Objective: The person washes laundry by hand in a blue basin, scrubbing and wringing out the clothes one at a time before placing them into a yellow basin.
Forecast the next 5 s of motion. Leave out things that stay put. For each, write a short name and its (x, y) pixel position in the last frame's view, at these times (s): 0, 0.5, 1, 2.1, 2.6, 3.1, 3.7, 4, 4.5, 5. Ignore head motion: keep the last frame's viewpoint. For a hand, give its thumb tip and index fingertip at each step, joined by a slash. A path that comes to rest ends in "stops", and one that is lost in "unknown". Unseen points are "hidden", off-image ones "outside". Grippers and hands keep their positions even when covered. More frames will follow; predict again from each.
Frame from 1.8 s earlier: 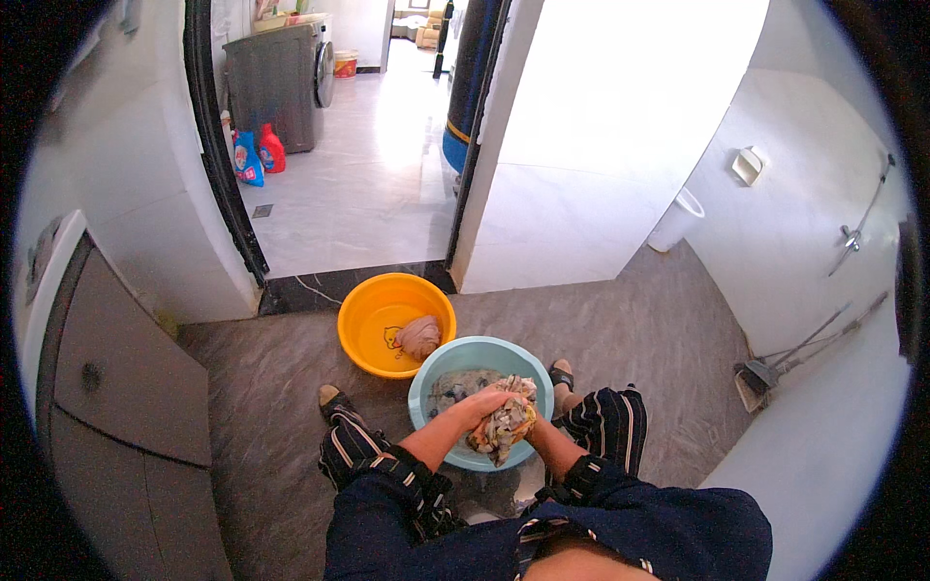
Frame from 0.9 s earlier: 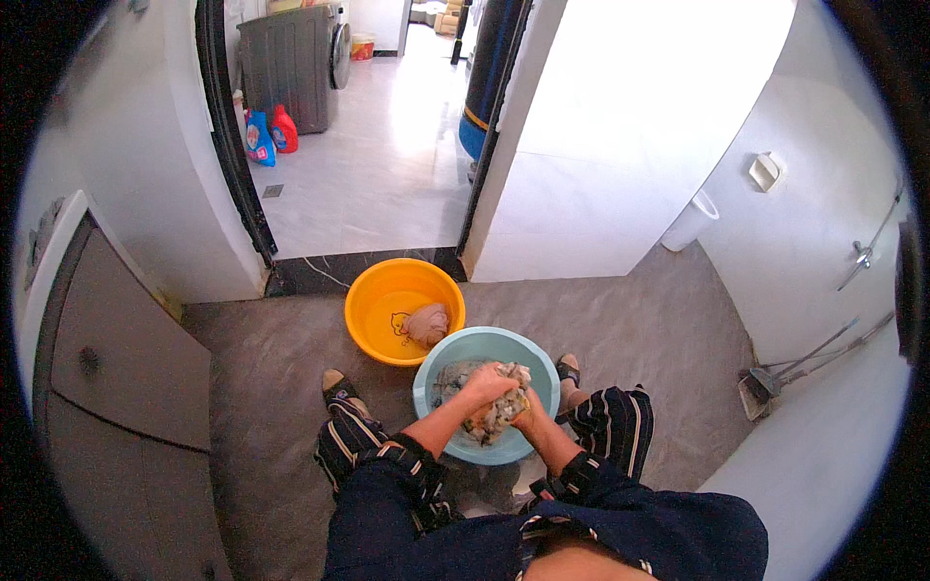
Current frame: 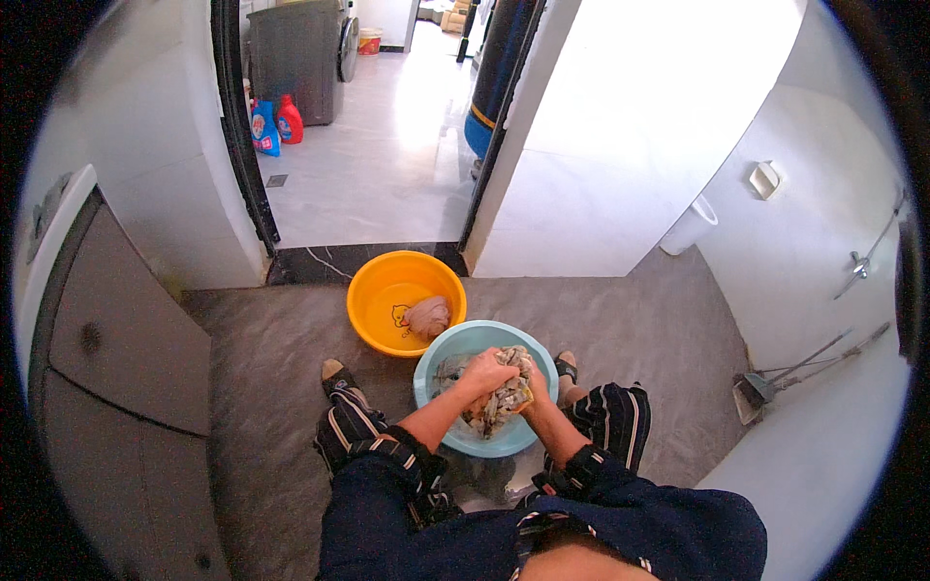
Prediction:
orange and beige patterned garment: (498, 395) (495, 394) (512, 408) (514, 414) (502, 411) (499, 416) (489, 416) (482, 395) (469, 416) (464, 416)
left hand: (518, 372)/(506, 357) (513, 369)/(515, 380) (527, 385)/(525, 376) (531, 392)/(524, 376) (523, 387)/(514, 370) (520, 398)/(516, 370) (493, 407)/(496, 391) (455, 394)/(455, 380) (455, 424)/(455, 402) (448, 411)/(450, 406)
right hand: (523, 356)/(507, 355) (521, 362)/(504, 358) (526, 375)/(508, 371) (520, 373)/(508, 368) (515, 365)/(501, 362) (516, 367)/(503, 366) (520, 378)/(511, 378) (545, 376)/(548, 375) (471, 424)/(475, 403) (472, 423)/(475, 408)

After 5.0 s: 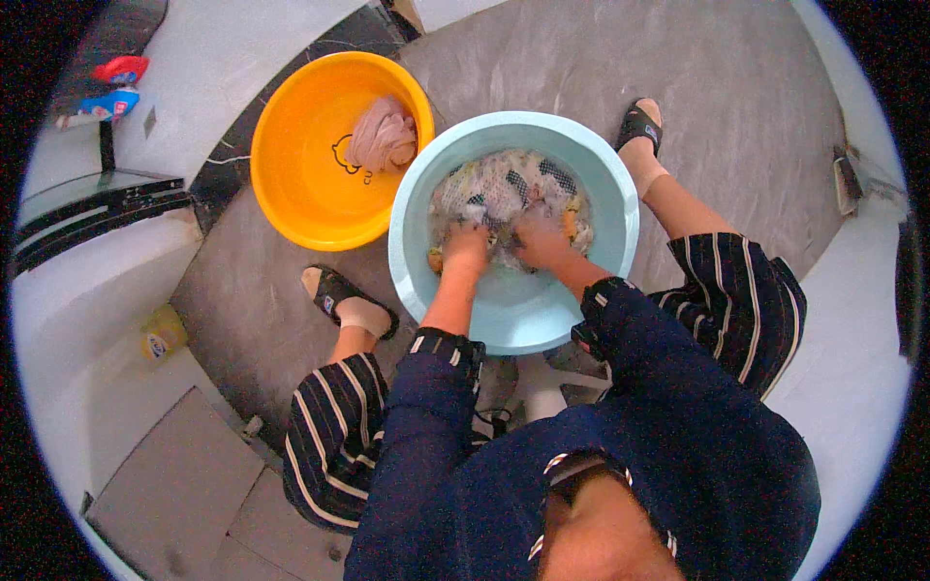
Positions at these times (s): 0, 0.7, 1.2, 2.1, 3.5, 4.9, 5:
orange and beige patterned garment: (504, 244) (547, 266) (554, 255) (554, 322) (548, 284) (582, 318) (571, 316)
left hand: (480, 247)/(482, 235) (568, 380)/(549, 354) (503, 286)/(480, 243) (546, 277)/(464, 241) (529, 329)/(505, 263) (567, 337)/(556, 315) (542, 324)/(534, 301)
right hand: (519, 252)/(517, 223) (526, 227)/(533, 184) (585, 211)/(584, 184) (589, 475)/(566, 396) (601, 246)/(571, 225) (603, 248)/(561, 247) (598, 256)/(570, 252)

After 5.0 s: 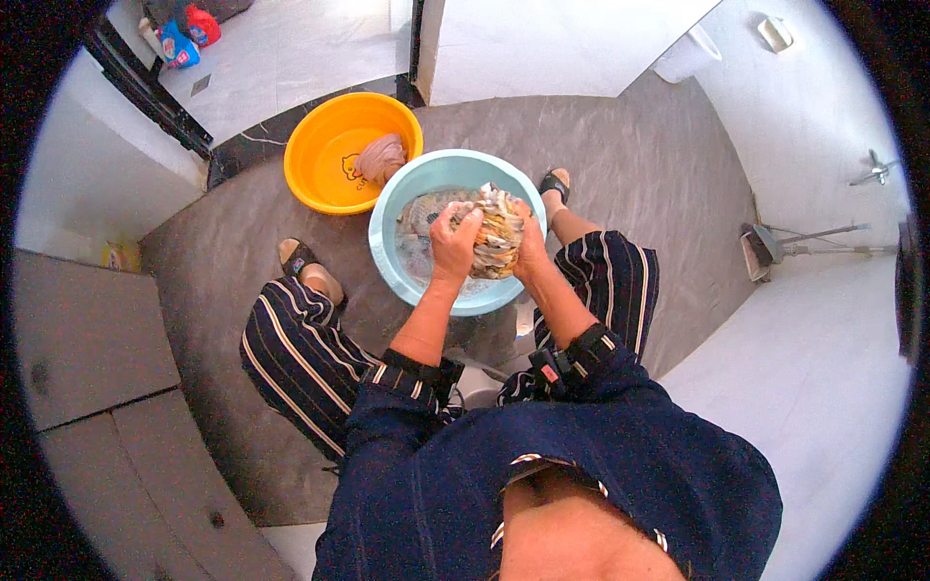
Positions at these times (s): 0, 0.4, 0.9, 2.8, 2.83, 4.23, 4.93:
orange and beige patterned garment: (494, 234) (479, 234) (482, 244) (407, 214) (395, 206) (356, 150) (356, 150)
white garment with black checked patches: (421, 225) (421, 225) (421, 225) (421, 225) (421, 225) (446, 212) (473, 225)
left hand: (478, 215)/(473, 211) (462, 209)/(476, 208) (455, 216)/(483, 213) (399, 193)/(422, 190) (389, 189)/(410, 184) (421, 229)/(433, 238) (499, 253)/(485, 257)
right hand: (511, 202)/(495, 201) (494, 211)/(495, 212) (482, 216)/(483, 206) (518, 200)/(497, 209) (518, 202)/(499, 211) (465, 205)/(457, 211) (475, 224)/(463, 226)

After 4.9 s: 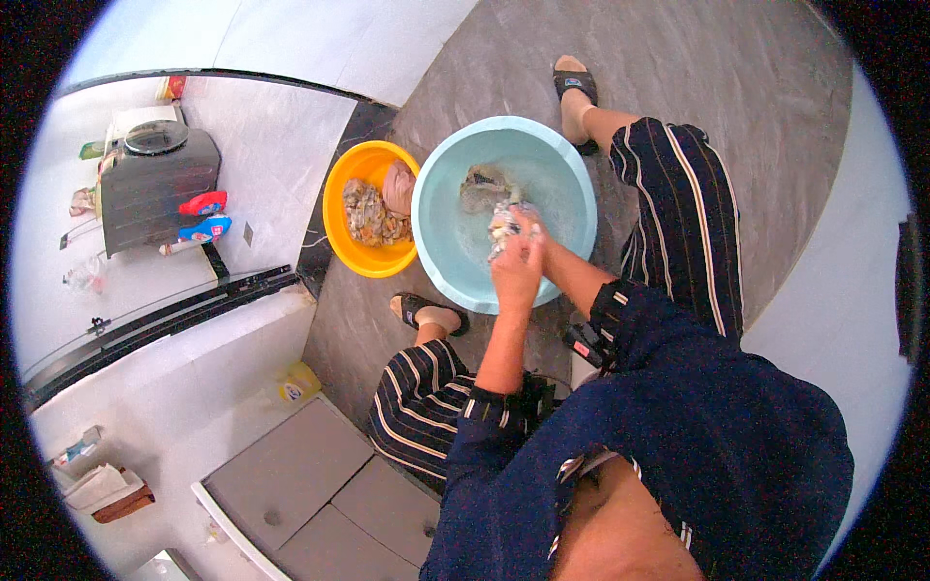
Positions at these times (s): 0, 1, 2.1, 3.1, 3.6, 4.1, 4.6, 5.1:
white garment with black checked patches: (501, 212) (494, 204) (503, 226) (472, 270) (497, 248) (501, 254) (498, 254) (492, 240)
left hand: (530, 239)/(523, 249) (446, 236)/(458, 226) (525, 240)/(513, 245) (429, 263)/(455, 240) (510, 260)/(495, 251) (496, 243)/(486, 244) (488, 242)/(481, 243) (479, 251)/(467, 246)
right hand: (506, 206)/(498, 214) (460, 244)/(457, 232) (504, 210)/(485, 220) (472, 233)/(446, 257) (508, 206)/(494, 227) (489, 211)/(482, 225) (487, 219)/(482, 226) (499, 181)/(495, 182)

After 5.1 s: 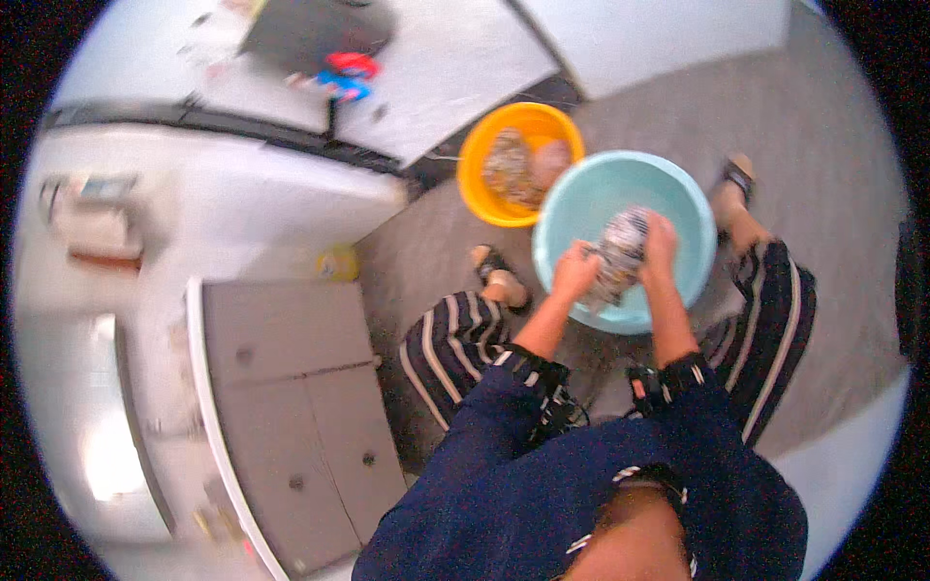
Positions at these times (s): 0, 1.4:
white garment with black checked patches: (619, 253) (593, 227)
left hand: (597, 254)/(587, 243) (543, 285)/(549, 260)
right hand: (653, 212)/(648, 210) (635, 247)/(634, 241)

